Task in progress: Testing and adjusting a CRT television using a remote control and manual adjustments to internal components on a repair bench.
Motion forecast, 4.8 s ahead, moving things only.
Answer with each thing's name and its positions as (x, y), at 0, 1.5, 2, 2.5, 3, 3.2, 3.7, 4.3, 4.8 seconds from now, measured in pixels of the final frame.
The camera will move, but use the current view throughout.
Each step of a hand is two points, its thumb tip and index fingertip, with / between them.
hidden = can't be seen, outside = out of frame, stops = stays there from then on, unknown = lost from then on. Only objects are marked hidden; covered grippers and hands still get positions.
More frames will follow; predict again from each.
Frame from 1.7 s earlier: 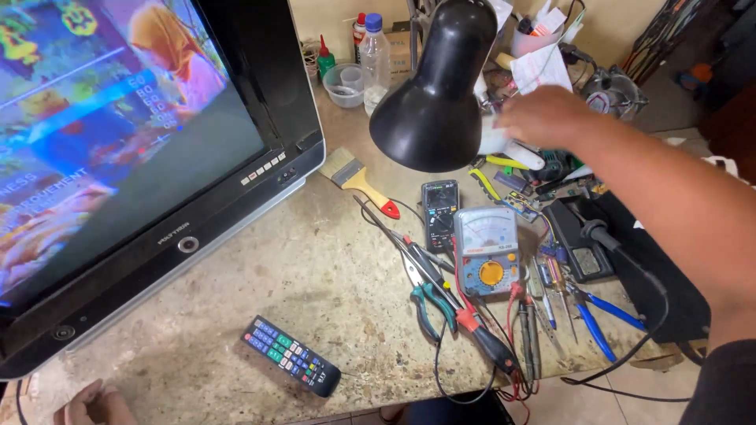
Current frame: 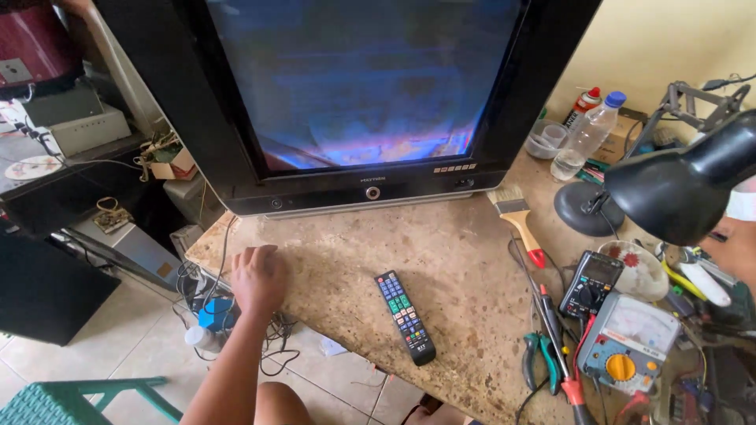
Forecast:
black TV remote control: (405, 316) (429, 256) (405, 291) (399, 298) (401, 297) (408, 291) (410, 293) (407, 298) (406, 297)

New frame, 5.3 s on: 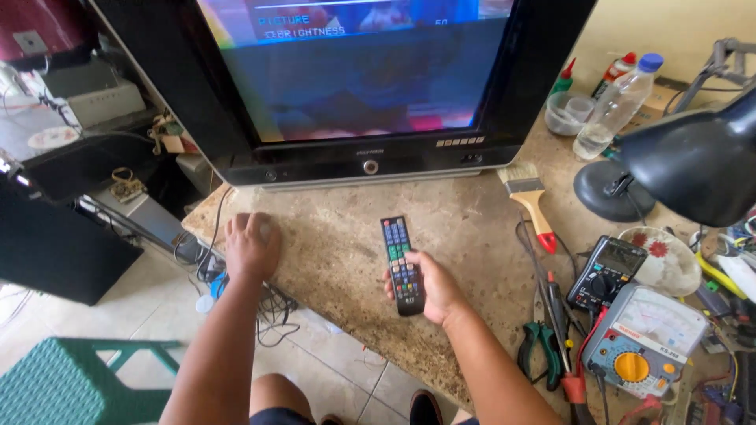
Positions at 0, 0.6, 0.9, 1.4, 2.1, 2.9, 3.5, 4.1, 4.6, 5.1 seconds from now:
black TV remote control: (402, 264) (401, 264) (402, 267) (401, 264) (403, 267) (406, 269) (381, 294) stops
right hand: (403, 255)/(394, 256) (401, 274)/(388, 253) (399, 275)/(388, 256) (400, 276)/(391, 247) (400, 278)/(391, 251) (405, 279)/(396, 253) (388, 307)/(371, 274) (386, 310)/(367, 280) (386, 307)/(372, 274) (386, 306)/(370, 274)

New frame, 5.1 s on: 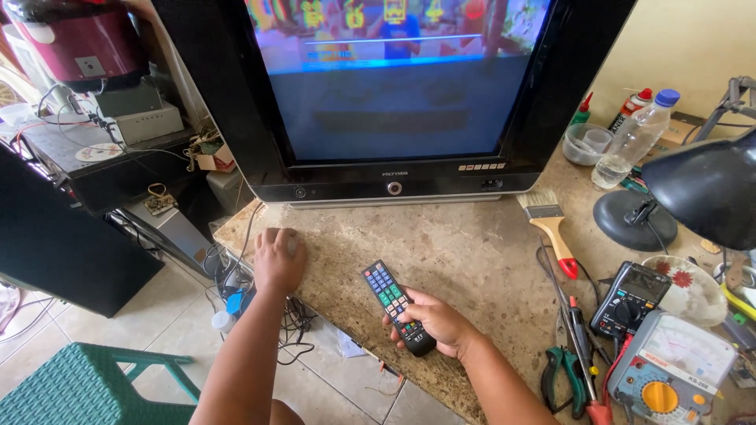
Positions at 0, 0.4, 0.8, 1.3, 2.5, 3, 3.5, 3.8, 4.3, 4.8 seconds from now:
black TV remote control: (398, 308) (397, 307) (398, 306) (413, 286) (414, 302) stops
right hand: (404, 318)/(388, 287) (404, 319)/(389, 286) (404, 318)/(388, 286) (410, 281)/(399, 273) (403, 282)/(402, 291) stops

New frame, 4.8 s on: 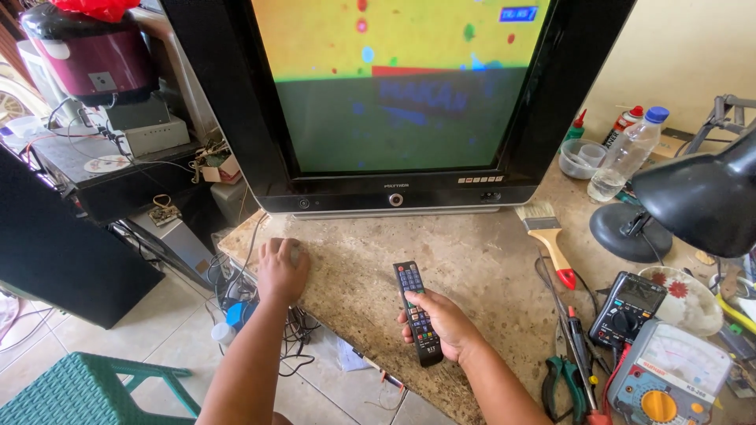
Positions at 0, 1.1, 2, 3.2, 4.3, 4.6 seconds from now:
wooden paintbrush with red tip: (547, 240) (547, 240) (547, 240) (547, 240) (547, 240) (534, 231)
right hand: (408, 296)/(403, 298) (410, 301)/(405, 300) (408, 301)/(404, 301) (406, 299)/(405, 304) (390, 326)/(409, 294) (503, 252)/(525, 242)

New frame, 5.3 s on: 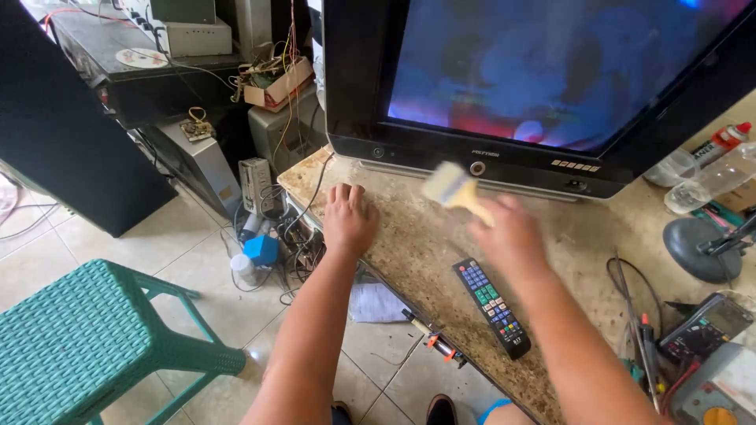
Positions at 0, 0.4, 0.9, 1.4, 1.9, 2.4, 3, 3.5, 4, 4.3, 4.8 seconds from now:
black TV remote control: (493, 307) (493, 307) (493, 307) (493, 307) (493, 307) (493, 307) (493, 307) (493, 307) (493, 307) (493, 307) (504, 292)
wooden paintbrush with red tip: (461, 195) (377, 157) (600, 202) (384, 158) (664, 241) (641, 249) (508, 188) (566, 203) (636, 239) (637, 251) (637, 251)
left hand: (370, 210)/(361, 196) (369, 207)/(361, 201) (373, 209)/(364, 200) (366, 201)/(361, 198) (366, 205)/(363, 193) (366, 207)/(362, 194) (364, 207)/(362, 182) (363, 206)/(357, 179) (364, 209)/(361, 184) (362, 210)/(357, 185) (364, 207)/(356, 187)
right hand: (476, 223)/(477, 202) (399, 196)/(399, 181) (592, 228)/(604, 218) (398, 185)/(404, 183) (668, 260)/(674, 250) (635, 274)/(640, 267) (518, 227)/(521, 200) (583, 242)/(576, 234) (627, 261)/(638, 249) (498, 288)/(504, 267) (490, 289)/(492, 270)

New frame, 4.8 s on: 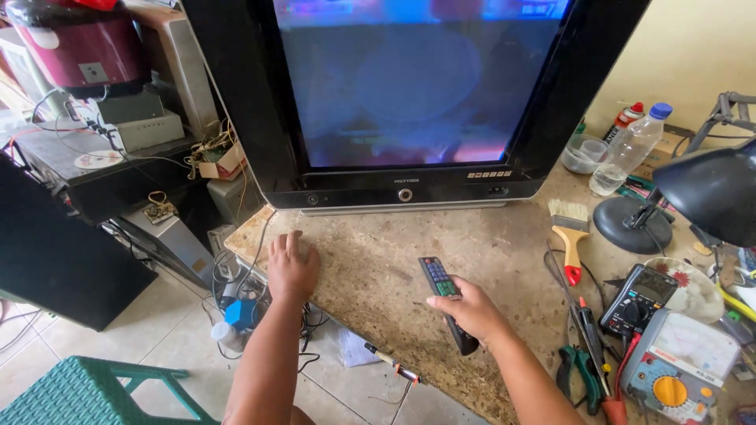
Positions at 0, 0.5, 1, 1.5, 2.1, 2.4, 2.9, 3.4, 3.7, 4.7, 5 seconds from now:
right hand: (433, 305)/(436, 286) (439, 277)/(437, 276) (440, 277)/(437, 277) (439, 280)/(437, 277) stops

